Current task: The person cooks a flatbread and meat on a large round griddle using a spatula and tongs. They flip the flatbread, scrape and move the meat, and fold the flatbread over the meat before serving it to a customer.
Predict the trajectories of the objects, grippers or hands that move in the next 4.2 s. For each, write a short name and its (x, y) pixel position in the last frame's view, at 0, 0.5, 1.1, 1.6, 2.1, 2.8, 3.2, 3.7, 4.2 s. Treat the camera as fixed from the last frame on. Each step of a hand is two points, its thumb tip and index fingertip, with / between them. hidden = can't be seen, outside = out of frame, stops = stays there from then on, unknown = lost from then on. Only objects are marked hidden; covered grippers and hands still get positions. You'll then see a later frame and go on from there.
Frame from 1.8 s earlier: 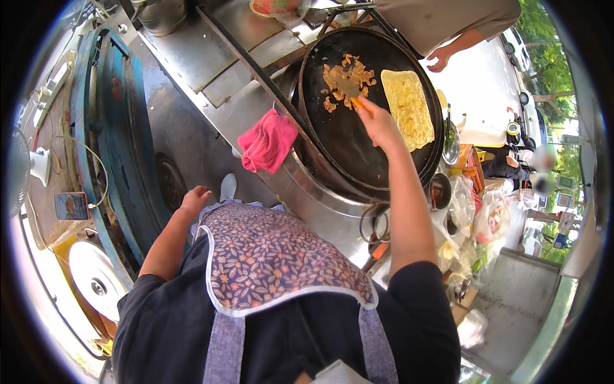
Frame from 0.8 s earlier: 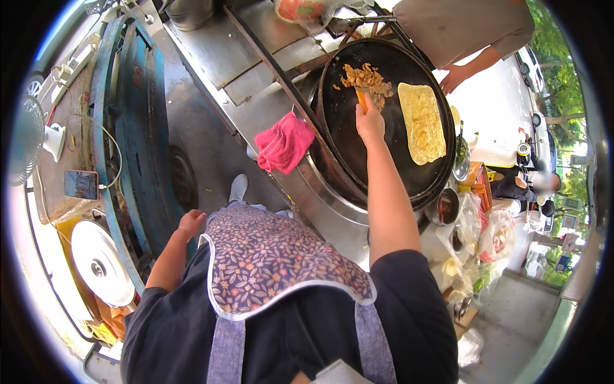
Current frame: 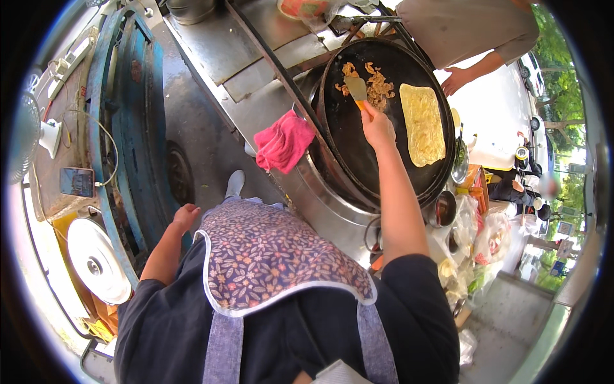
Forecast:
metal spatula with orange handle: (361, 99) (356, 99) (370, 75) (384, 102) (381, 74) (377, 115) (376, 121) (405, 155) (374, 106)
pile of browned meat pieces: (370, 86) (370, 88) (363, 92) (368, 94) (364, 98) stops
left hand: (198, 209)/(195, 209) (202, 212)/(199, 212) (205, 220)/(202, 219) (202, 213)/(199, 213) (205, 203)/(201, 202) (218, 196)/(214, 195) (212, 210)/(209, 212) (209, 204)/(205, 203) (204, 208)/(201, 207)
right hand: (365, 111)/(367, 104) (361, 108)/(361, 102) (373, 86)/(374, 79) (388, 108)/(390, 104) (385, 85)/(388, 77) (376, 126)/(377, 112) (376, 134)/(378, 120) (412, 165)/(414, 158) (381, 119)/(385, 113)

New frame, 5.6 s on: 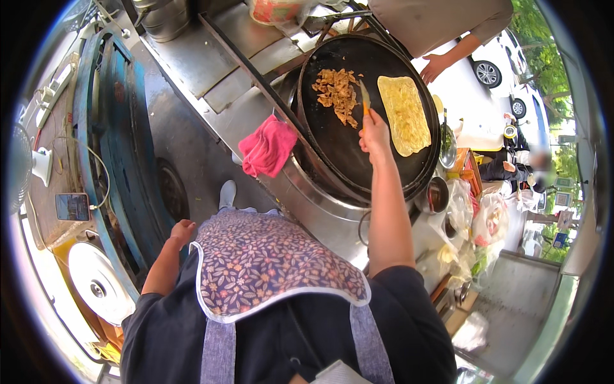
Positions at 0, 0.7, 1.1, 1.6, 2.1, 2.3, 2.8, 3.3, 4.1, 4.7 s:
metal spatula with orange handle: (366, 106) (409, 175) (418, 179) (410, 257) (413, 249) stops
metal tongs: hidden hidden (421, 261) (421, 261) (406, 267) (409, 274) (357, 131) (343, 119) (349, 113) (353, 111)
yellow rectangular flatbread: (405, 114) (392, 125) (393, 117) stops
left hand: (195, 223)/(192, 223) (198, 217)/(194, 217) (208, 209)/(205, 208) (225, 225)/(218, 222) (223, 214)/(218, 211) (208, 210)/(203, 208) (190, 205)/(187, 204) (194, 225)/(193, 226) (193, 225)/(189, 225) (203, 212)/(199, 211)
right hand: (364, 116)/(364, 112) (407, 178)/(402, 173) (408, 190)/(411, 182) (401, 256)/(410, 254) (396, 270)/(408, 278) (399, 267)/(408, 275) (354, 167)/(370, 149) (345, 150)/(362, 126) (350, 142)/(361, 122) (351, 130)/(360, 116)

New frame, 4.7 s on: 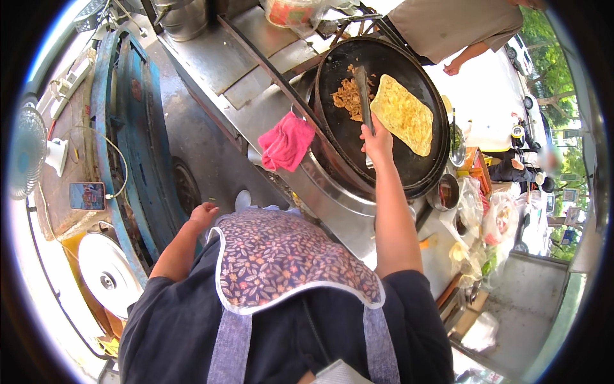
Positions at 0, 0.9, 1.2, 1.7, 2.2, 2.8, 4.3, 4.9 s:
metal tongs: (366, 108) (369, 113) (377, 114) (375, 109) (370, 132) (369, 124) (417, 173) (425, 139)
yellow rectangular flatbread: (403, 114) (403, 114) (403, 114) (403, 114) (403, 114) (403, 114) (401, 112) (428, 117)
right hand: (364, 127)/(372, 113) (367, 147)/(378, 126) (371, 144)/(385, 125) (378, 142)/(384, 120) (374, 167)/(384, 142) (369, 156)/(379, 135) (419, 183)/(409, 183) (416, 159)/(432, 146)

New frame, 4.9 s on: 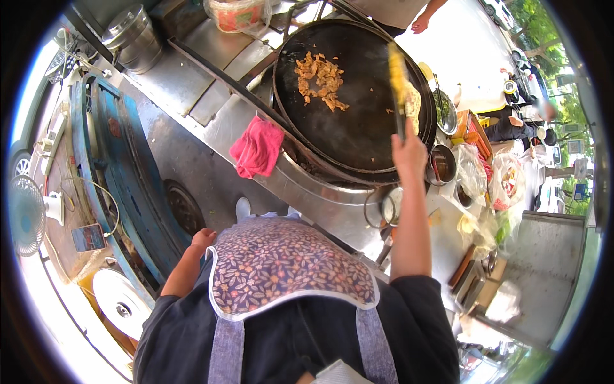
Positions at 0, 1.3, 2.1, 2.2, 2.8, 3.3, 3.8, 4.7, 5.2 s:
metal tongs: (400, 113) (385, 157) (382, 157) (380, 157) (348, 107) (349, 111) (337, 95) (334, 99) (343, 98)
yellow rectangular flatbread: (403, 88) (380, 94) stops
pile of browned meat pieces: (319, 80) (319, 80) (319, 80) (319, 80) (314, 72) (314, 74) (315, 75) (312, 76) (307, 78)
left hand: (216, 232)/(212, 232) (217, 218)/(214, 218) (220, 223)/(215, 225) (219, 222)/(215, 223) (220, 221)/(217, 220) (211, 236)/(208, 237) (218, 220)/(215, 221) (217, 224)/(214, 225) (213, 227)/(210, 228)
right hand: (397, 137)/(412, 119) (372, 191)/(396, 175) (365, 194)/(395, 175) (368, 195)/(393, 172) (354, 136)/(358, 113) (354, 146)/(359, 120) (347, 131)/(351, 105) (344, 136)/(345, 109) (348, 135)/(353, 107)

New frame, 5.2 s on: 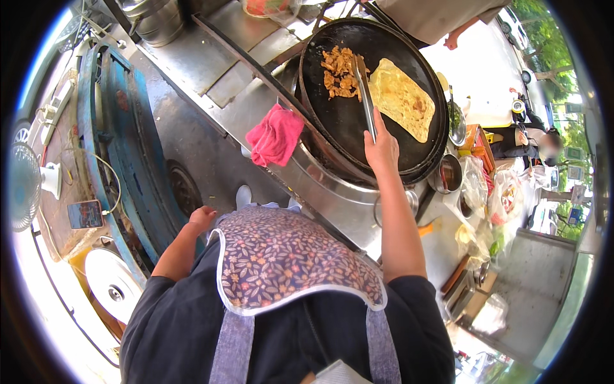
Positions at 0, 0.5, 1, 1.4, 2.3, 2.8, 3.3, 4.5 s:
metal tongs: (366, 98) (427, 140) (402, 152) (442, 185) (404, 135) (450, 146) (418, 161) (455, 216)
yellow rectangular flatbread: (402, 100) (402, 99) (396, 118) (394, 116) (389, 109) (440, 107) (413, 148) (408, 164)
pile of browned meat pieces: (342, 73) (367, 77) stops
left hand: (216, 213)/(212, 213) (218, 211)/(214, 211) (233, 196)/(229, 194) (232, 206)/(227, 205) (224, 211)/(219, 211) (219, 202)/(217, 201) (210, 194)/(209, 193) (200, 202)/(198, 201)
right hand: (367, 134)/(376, 108) (415, 169)/(433, 157) (399, 187)/(413, 164) (438, 203)/(437, 194) (404, 169)/(412, 149) (438, 178)/(453, 164) (409, 174)/(410, 176) (431, 225)/(447, 229)

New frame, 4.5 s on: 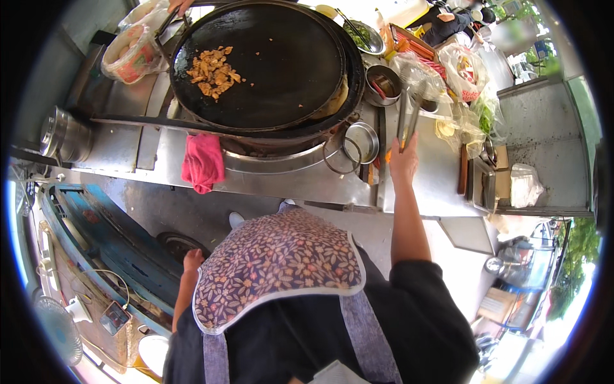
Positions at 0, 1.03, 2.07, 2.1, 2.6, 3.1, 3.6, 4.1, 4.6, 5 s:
metal spatula with orange handle: (389, 156) (396, 145) (198, 80) (199, 84) (242, 92) (240, 98) (269, 101) (243, 67) (243, 90) (246, 85)
metal tongs: (408, 117) (422, 166) hidden hidden hidden hidden hidden hidden hidden hidden
pile of browned meat pieces: (213, 72) (213, 72) (231, 71) (234, 71) (244, 76) (245, 75) (245, 77) (238, 66) (239, 75) (238, 75)
left hand: (200, 252)/(199, 252) (217, 259)/(216, 264) (215, 267)/(216, 270) (213, 262)/(214, 264) (228, 269)/(229, 272) (221, 254)/(221, 255) (222, 266)/(223, 268) (219, 259)/(219, 260) (222, 267)/(223, 268) (219, 254)/(219, 255)
right hand: (393, 141)/(414, 134) (392, 153)/(403, 140) (241, 79)/(237, 67) (239, 85)/(235, 72) (277, 100)/(271, 84) (276, 106)/(270, 90) (311, 98)/(306, 85) (286, 73)/(274, 58) (270, 98)/(266, 85) (276, 89)/(271, 79)

